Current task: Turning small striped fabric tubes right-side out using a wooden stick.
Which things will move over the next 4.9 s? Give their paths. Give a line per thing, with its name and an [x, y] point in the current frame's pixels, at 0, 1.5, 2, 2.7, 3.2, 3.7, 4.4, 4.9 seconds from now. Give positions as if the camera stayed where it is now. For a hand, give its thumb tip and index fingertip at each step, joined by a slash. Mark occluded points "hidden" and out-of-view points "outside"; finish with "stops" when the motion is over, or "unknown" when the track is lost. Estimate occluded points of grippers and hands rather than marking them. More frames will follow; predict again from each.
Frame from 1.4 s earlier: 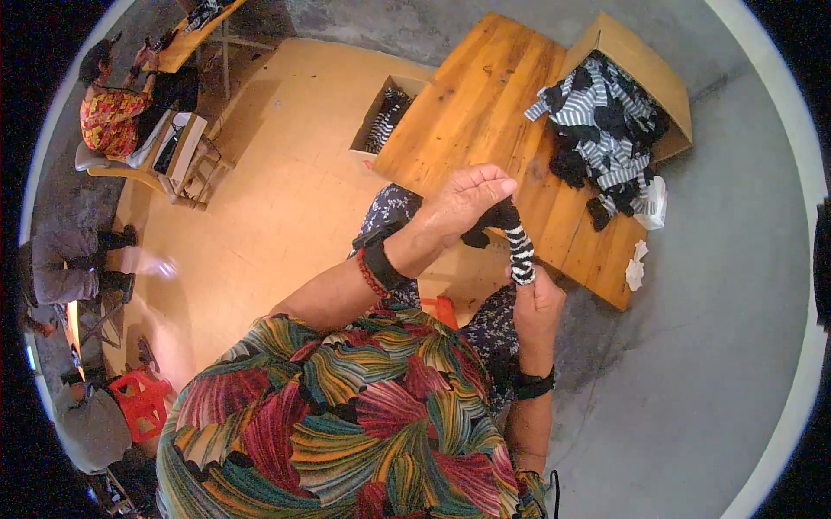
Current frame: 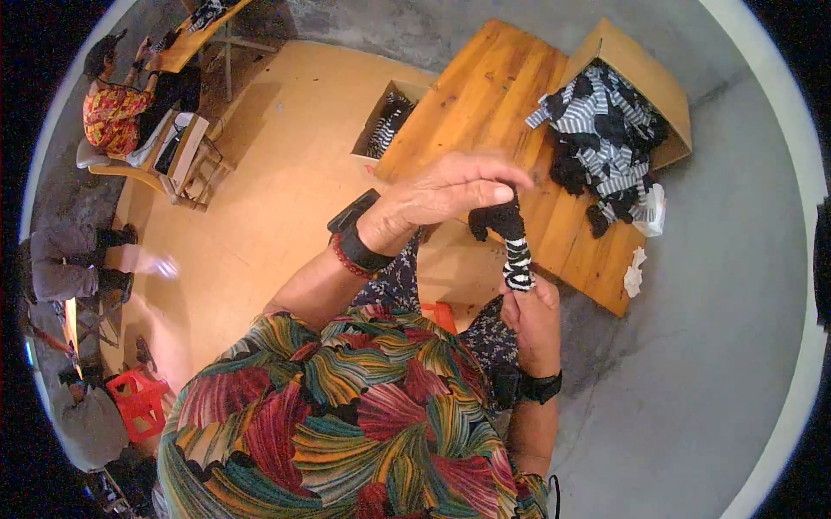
striped fabric tube with black foot: [513, 239] [516, 242] [509, 239] [509, 236] [507, 231] [519, 237] [540, 244] [533, 238]
left hand: [511, 194]/[523, 189] [524, 201]/[529, 214] [507, 185]/[521, 201] [511, 181]/[523, 197] [510, 182]/[516, 197] [524, 202]/[528, 207] [498, 218]/[503, 209] [498, 231]/[506, 221]

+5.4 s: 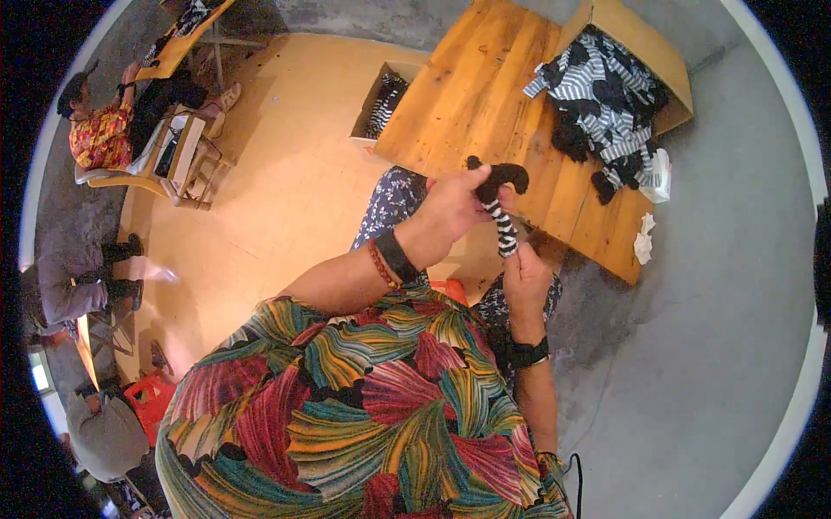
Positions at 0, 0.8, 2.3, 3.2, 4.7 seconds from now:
striped fabric tube with black foot: [496, 208] [466, 213] hidden hidden hidden
striped fabric tube with black foot: hidden hidden hidden [527, 186] [532, 209]
dark wooden stick with gold band: hidden [502, 210] hidden hidden [562, 186]
left hand: [484, 168]/[501, 172] [463, 163]/[471, 175] [468, 158]/[469, 153] [526, 175]/[526, 174] [526, 200]/[529, 204]
right hand: [513, 248]/[511, 249] [480, 246]/[481, 241] [599, 159]/[599, 166] [522, 216]/[524, 214] [539, 207]/[534, 210]

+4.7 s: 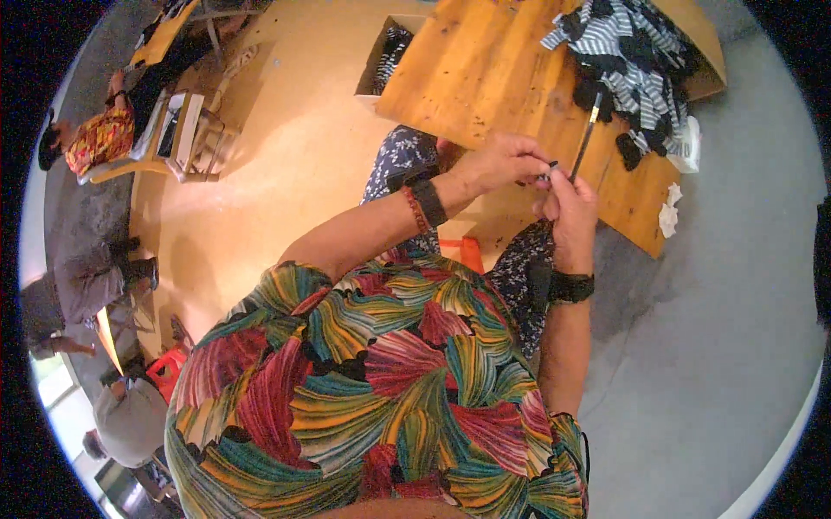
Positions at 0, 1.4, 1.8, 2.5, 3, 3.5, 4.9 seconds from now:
striped fabric tube with black foot: [548, 173] [544, 171] [525, 185] [528, 179] [534, 167] [527, 179] [518, 172]
dark wooden stick with gold band: [582, 149] [577, 147] [555, 151] [561, 158] [558, 162] [573, 163] [548, 140]
left hand: [542, 163]/[545, 168] [539, 158]/[544, 162] [526, 173]/[528, 174] [539, 180]/[523, 175] [524, 175]/[529, 175] [521, 173]/[524, 169] [516, 179]/[519, 175]
right hand: [556, 171]/[551, 174] [556, 169]/[550, 173] [542, 182]/[535, 186] [534, 181]/[531, 178] [538, 180]/[535, 181] [532, 187]/[539, 195] [534, 176]/[528, 167]

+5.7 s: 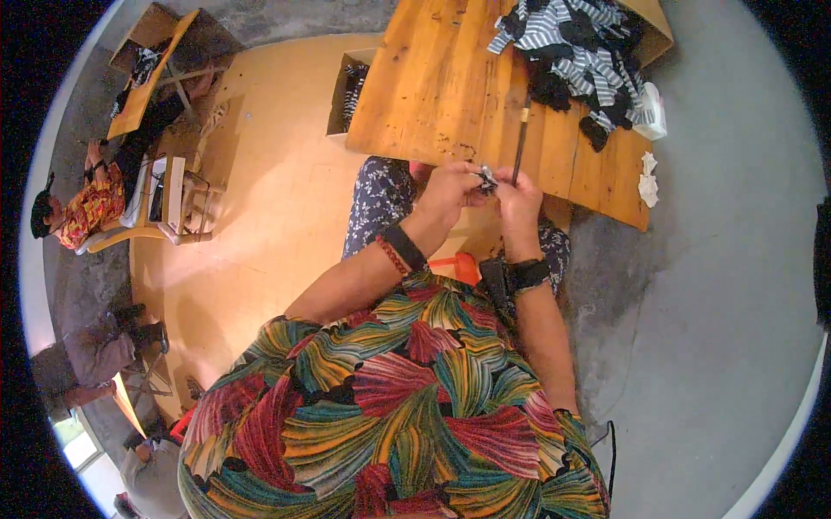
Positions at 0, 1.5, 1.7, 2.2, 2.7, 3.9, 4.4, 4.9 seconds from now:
striped fabric tube with black foot: [486, 180] [471, 190] [471, 191] [474, 188] [464, 191] [469, 199] [465, 187] [459, 207]
dark wooden stick with gold band: [519, 151] [487, 160] [488, 154] [490, 158] [460, 166] [485, 171] [456, 165] [447, 181]
left hand: [478, 176]/[482, 172] [470, 195]/[472, 196] [473, 200]/[472, 202] [472, 190]/[472, 187] [455, 194]/[464, 190] [463, 198]/[469, 197] [454, 193]/[461, 191] [454, 212]/[459, 211]
right hand: [494, 184]/[490, 178] [487, 188]/[486, 182] [484, 192]/[476, 187] [483, 192]/[480, 192] [465, 204]/[460, 205] [476, 212]/[472, 214] [475, 199]/[478, 192] [473, 211]/[475, 202]

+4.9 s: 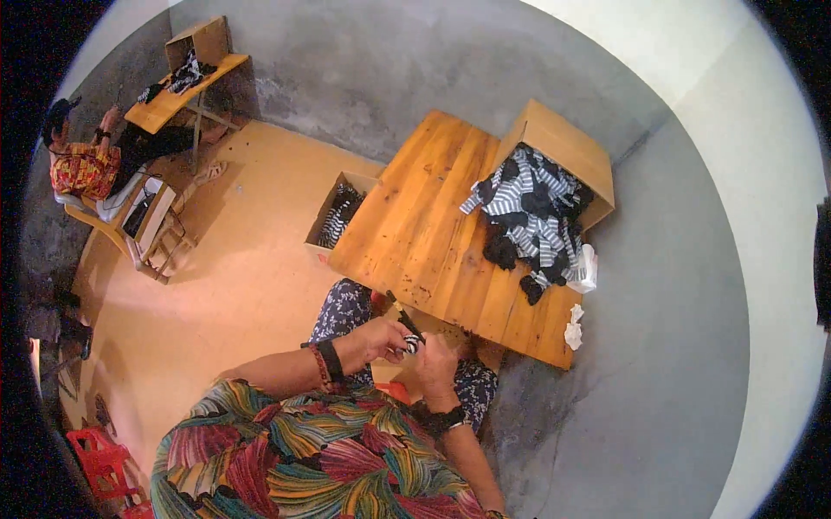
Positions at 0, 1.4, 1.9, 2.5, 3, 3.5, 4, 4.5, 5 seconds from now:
striped fabric tube with black foot: [410, 340] [427, 327] [438, 318] [411, 291] [421, 293] [415, 296] [408, 284] [403, 290] [408, 293]
dark wooden stick with gold band: [405, 317] [460, 314] [464, 320] [443, 327] [439, 331] [433, 326] [427, 322] [433, 334] [429, 335]
left hand: [406, 343]/[410, 343] [425, 321]/[430, 319] [426, 314]/[434, 300] [399, 255]/[409, 275] [422, 272]/[427, 279] [429, 298]/[429, 298] [406, 256]/[414, 250] [405, 255]/[420, 253] [423, 276]/[425, 263]
right hand: [422, 345]/[424, 338] [443, 334]/[437, 339] [448, 328]/[445, 334] [452, 350]/[446, 353] [453, 351]/[454, 357] [430, 336]/[423, 349] [436, 342]/[438, 353] [447, 355]/[453, 368] [441, 353]/[445, 367]

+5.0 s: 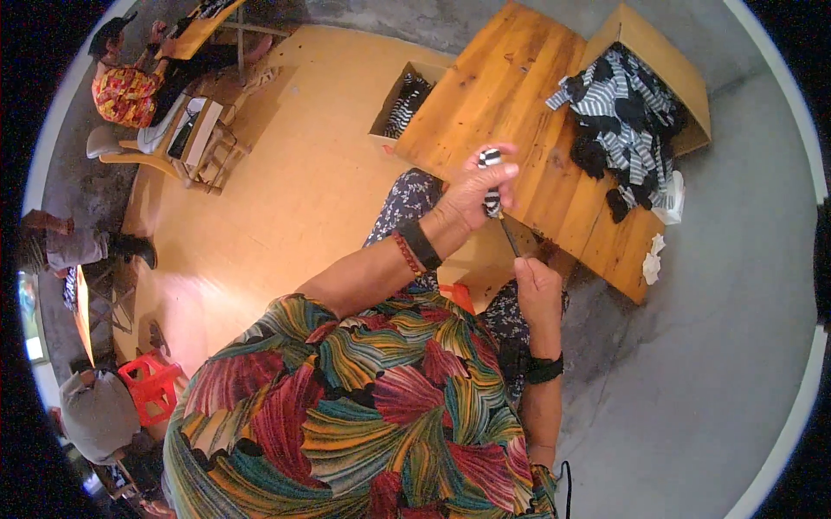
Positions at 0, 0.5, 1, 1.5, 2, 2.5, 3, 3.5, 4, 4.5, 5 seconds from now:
striped fabric tube with black foot: [491, 186] [487, 170] [484, 156] [482, 181] [487, 172] [498, 166] [500, 180] [495, 170] [500, 174] [503, 187] [503, 186]
left hand: [511, 166]/[513, 152] [464, 126]/[508, 153] [506, 152]/[511, 170] [487, 141]/[505, 161] [503, 155]/[513, 169] [520, 189]/[524, 203] [503, 142]/[503, 144] [512, 181]/[510, 156] [495, 135]/[501, 127] [523, 163]/[517, 139] [495, 127]/[519, 138]
right hand: [520, 260]/[522, 277] [509, 250]/[504, 263] [508, 239]/[498, 253] [513, 252]/[504, 266] [506, 249]/[499, 264] [503, 229]/[493, 245] [518, 242]/[509, 257] [503, 228]/[494, 245] [512, 239]/[502, 252] [513, 229]/[506, 243] [516, 236]/[506, 254]

